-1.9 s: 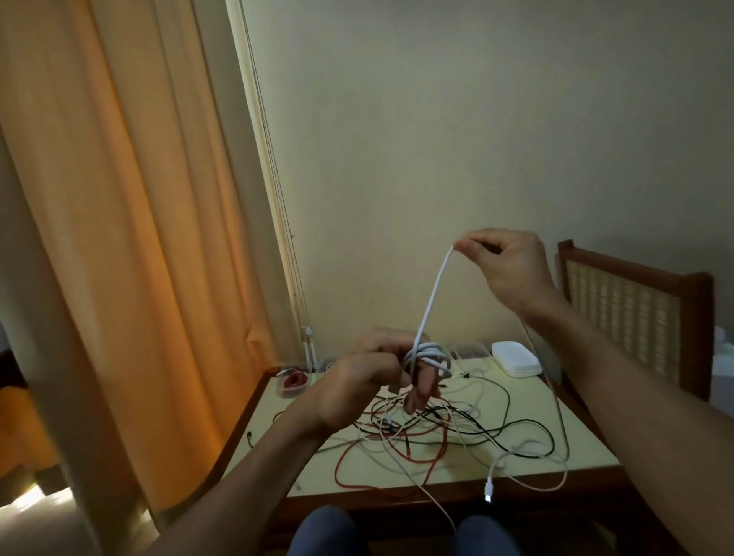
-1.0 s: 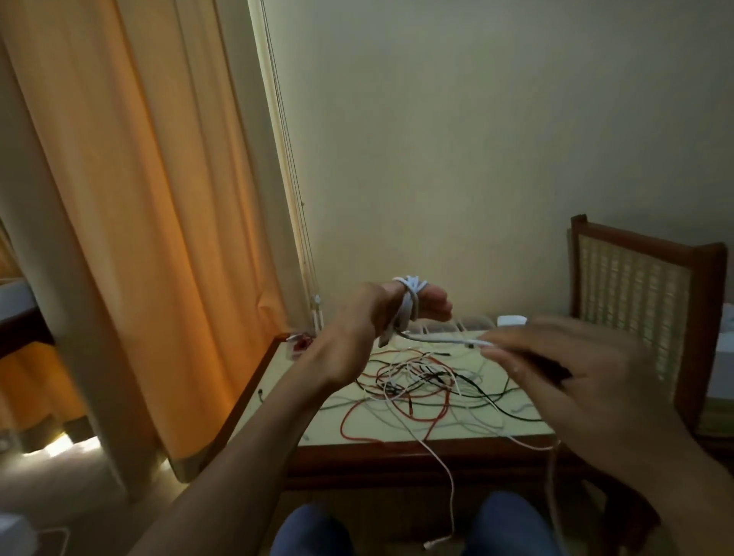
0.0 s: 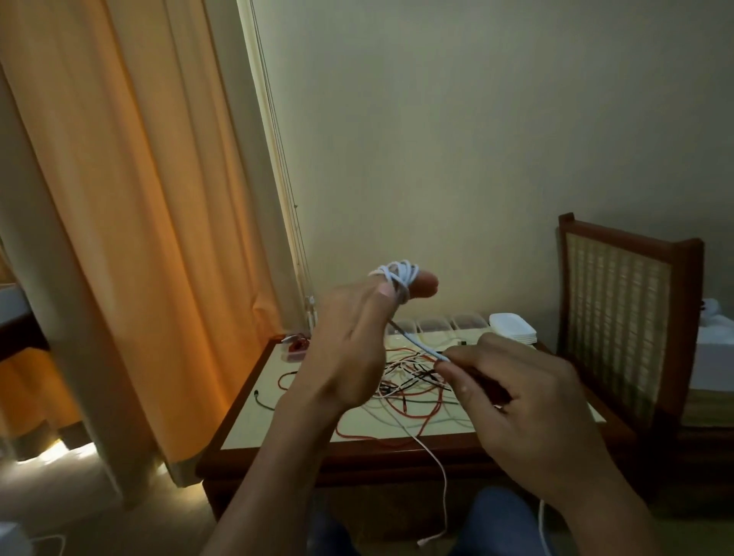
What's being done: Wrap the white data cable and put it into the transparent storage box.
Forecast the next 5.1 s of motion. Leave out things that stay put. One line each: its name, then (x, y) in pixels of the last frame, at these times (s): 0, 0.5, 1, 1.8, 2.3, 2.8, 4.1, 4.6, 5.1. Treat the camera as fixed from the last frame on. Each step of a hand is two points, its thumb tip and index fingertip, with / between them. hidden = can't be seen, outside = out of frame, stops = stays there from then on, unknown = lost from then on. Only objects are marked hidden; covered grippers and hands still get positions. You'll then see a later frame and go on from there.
white data cable: (397, 281) (428, 365) (367, 298) (386, 338) (419, 354) (396, 351) (409, 348) (430, 352) (392, 345)
left hand: (377, 281)/(423, 279) (415, 327)/(450, 371) (349, 296)/(407, 276) (396, 366)/(417, 357) (427, 354)/(433, 387) (396, 350)/(393, 380) (405, 345)/(436, 350) (425, 356)/(431, 341) (369, 332)/(388, 346)
right hand: (445, 368)/(437, 356) (455, 302)/(457, 282) (405, 350)/(391, 343) (459, 343)/(451, 330) (443, 318)/(429, 313) (415, 366)/(398, 347) (431, 358)/(420, 332) (458, 346)/(449, 321) (442, 363)/(422, 355)

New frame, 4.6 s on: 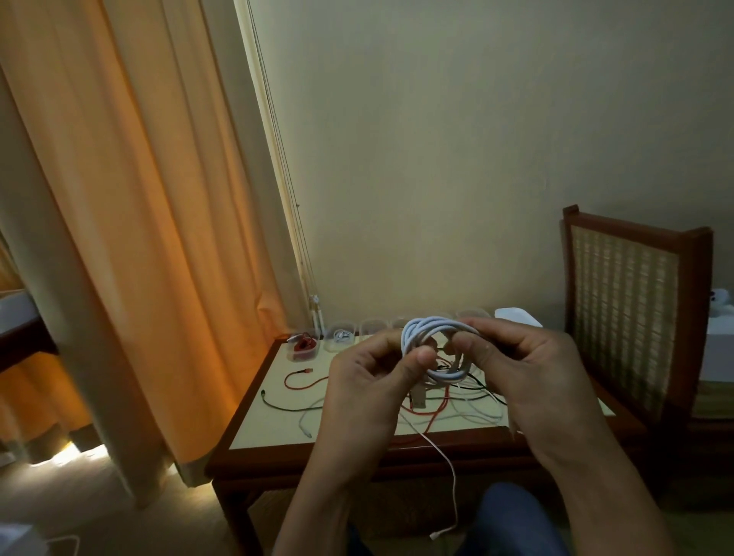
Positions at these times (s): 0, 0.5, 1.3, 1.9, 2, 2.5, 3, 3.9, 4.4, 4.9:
white data cable: (436, 346) (398, 340) (425, 372) (410, 349) (401, 347) (388, 354) (400, 353) (418, 363) (410, 339) (419, 350)
left hand: (431, 351)/(436, 335) (374, 328)/(393, 342) (400, 344)/(424, 368) (392, 330)/(413, 350) (386, 327)/(401, 353) (373, 342)/(386, 350) (373, 343)/(397, 347) (393, 351)/(416, 353) (388, 341)/(408, 343) (412, 365)/(416, 347)
right hand: (464, 340)/(454, 315) (448, 358)/(428, 350) (469, 327)/(449, 326) (402, 375)/(396, 344) (414, 368)/(401, 351) (521, 306)/(504, 289) (441, 365)/(436, 359) (445, 340)/(417, 345) (413, 345)/(393, 357) (425, 354)/(418, 356)

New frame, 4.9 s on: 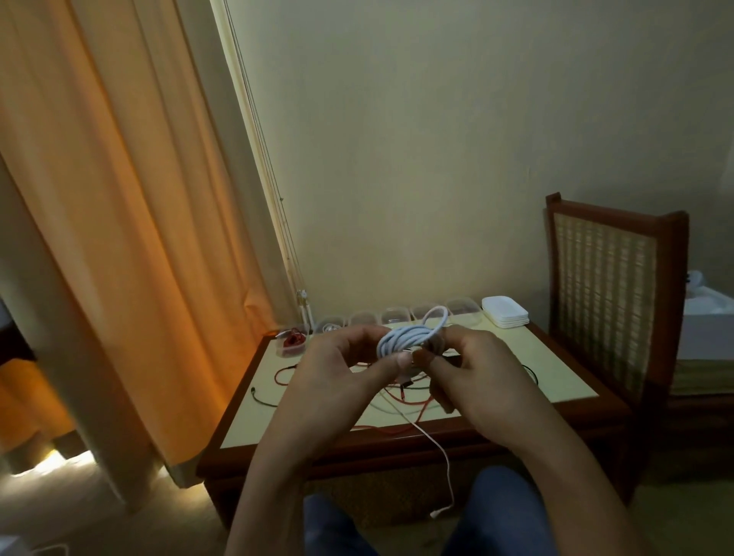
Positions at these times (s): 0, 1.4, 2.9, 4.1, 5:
white data cable: (408, 339) (371, 328) (400, 361) (393, 338) (379, 352)
left hand: (402, 355)/(406, 336) (363, 341)/(372, 332) (395, 340)/(417, 338) (388, 340)/(400, 336) (366, 338)/(371, 329)
right hand: (414, 343)/(408, 346) (421, 338)/(408, 338) (413, 339)/(398, 341) (411, 340)/(414, 314) (419, 347)/(408, 338)

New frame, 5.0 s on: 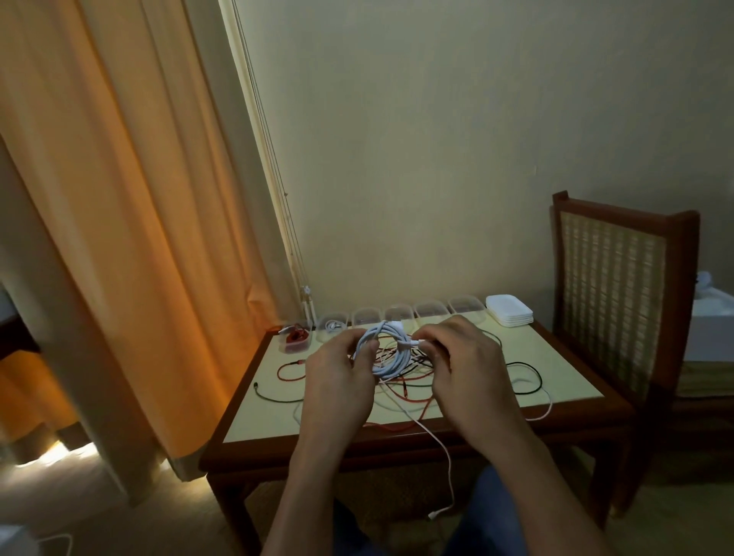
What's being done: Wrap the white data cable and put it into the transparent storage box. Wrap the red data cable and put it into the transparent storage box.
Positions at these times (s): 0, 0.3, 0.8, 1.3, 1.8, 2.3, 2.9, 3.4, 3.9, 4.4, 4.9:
white data cable: (385, 350) (376, 348) (387, 348) (380, 342) (355, 313) (330, 308) (332, 328) stops
red data cable: (411, 400) (411, 400) (411, 400) (411, 400) (411, 400) (411, 400) (411, 400) (411, 400) (411, 400) (375, 370) (340, 282)
left hand: (372, 335)/(377, 326) (360, 331)/(367, 324) (376, 347)/(384, 337) (364, 344)/(377, 340) (342, 309)/(344, 310) (321, 305)/(321, 305) (323, 328)/(319, 328) (324, 328)/(326, 327) (324, 324)/(326, 324) (316, 354)/(320, 352) (285, 240)/(287, 243)
right hand: (426, 344)/(414, 336) (426, 339)/(413, 331) (407, 356)/(411, 337) (403, 341)/(396, 329) (368, 311)/(366, 308) (337, 303)/(338, 302) (335, 322)/(334, 322) (336, 325)/(335, 325) (344, 319)/(341, 318) (351, 343)/(347, 339) (346, 306)/(344, 312)

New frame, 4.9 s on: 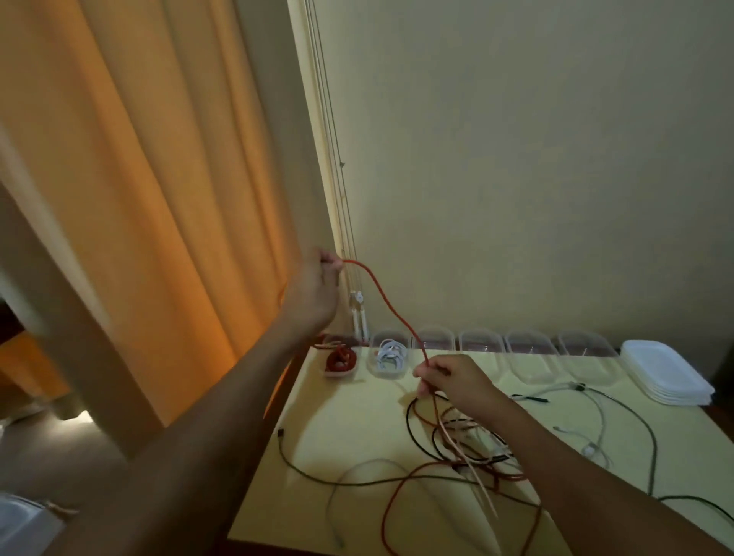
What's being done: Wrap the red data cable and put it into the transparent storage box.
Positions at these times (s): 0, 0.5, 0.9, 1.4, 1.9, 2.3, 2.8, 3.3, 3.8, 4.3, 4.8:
red data cable: (422, 350) (486, 328) (476, 333) (518, 268) (465, 243) (462, 267) (462, 285) (438, 229) (459, 277) (445, 264) (407, 186)
left hand: (335, 260)/(338, 265) (418, 268)/(415, 297) (387, 208)/(404, 235) (448, 225)/(432, 258) (409, 157)/(424, 177) (380, 182)/(384, 200) (461, 180)/(472, 199) (308, 175)/(319, 181) (356, 243)/(351, 255) (443, 189)/(450, 207) (271, 163)/(286, 172)
right hand: (422, 370)/(418, 381) (433, 278)/(434, 292) (454, 314)/(464, 329) (496, 198)/(496, 200) (494, 265)/(493, 277) (556, 245)/(551, 253) (488, 203)/(484, 196) (555, 266)/(552, 267) (579, 211)/(572, 206) (531, 200)/(518, 196) (611, 197)/(593, 207)

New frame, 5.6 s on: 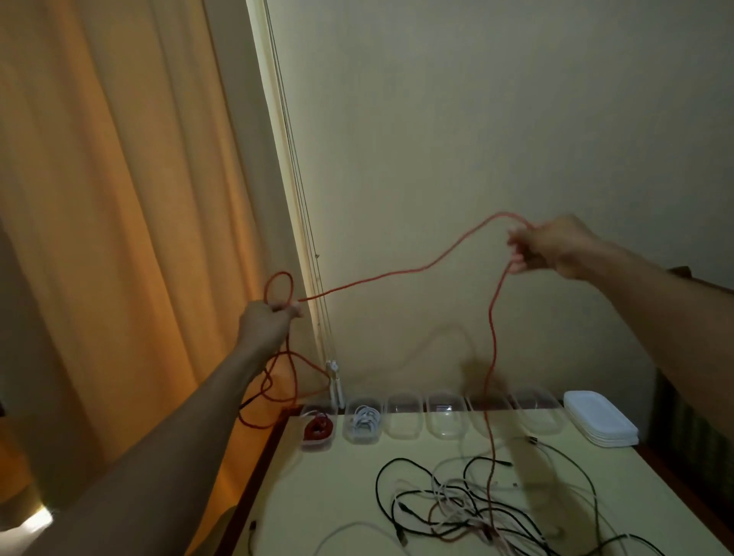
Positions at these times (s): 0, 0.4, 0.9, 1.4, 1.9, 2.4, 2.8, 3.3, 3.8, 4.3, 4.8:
red data cable: (378, 276) (364, 260) (419, 318) (403, 322) (373, 284) (361, 246) (354, 250) (332, 258) (358, 319) (370, 404) (370, 407)
left hand: (297, 300)/(303, 310) (323, 295)/(331, 306) (420, 302)/(424, 312) (408, 286)/(412, 293) (363, 230)/(372, 235) (332, 236)/(341, 242) (328, 234)/(334, 240) (309, 244)/(318, 252) (344, 287)/(346, 298) (377, 308)/(375, 314) (390, 294)/(373, 318)
right hand: (510, 236)/(512, 251) (487, 157)/(489, 173) (420, 247)/(420, 260) (415, 249)/(414, 259) (401, 402)/(405, 412) (461, 163)/(460, 161) (462, 176)/(457, 167) (519, 233)/(515, 235) (522, 301)/(513, 294) (395, 380)/(394, 377) (381, 370)/(383, 376)

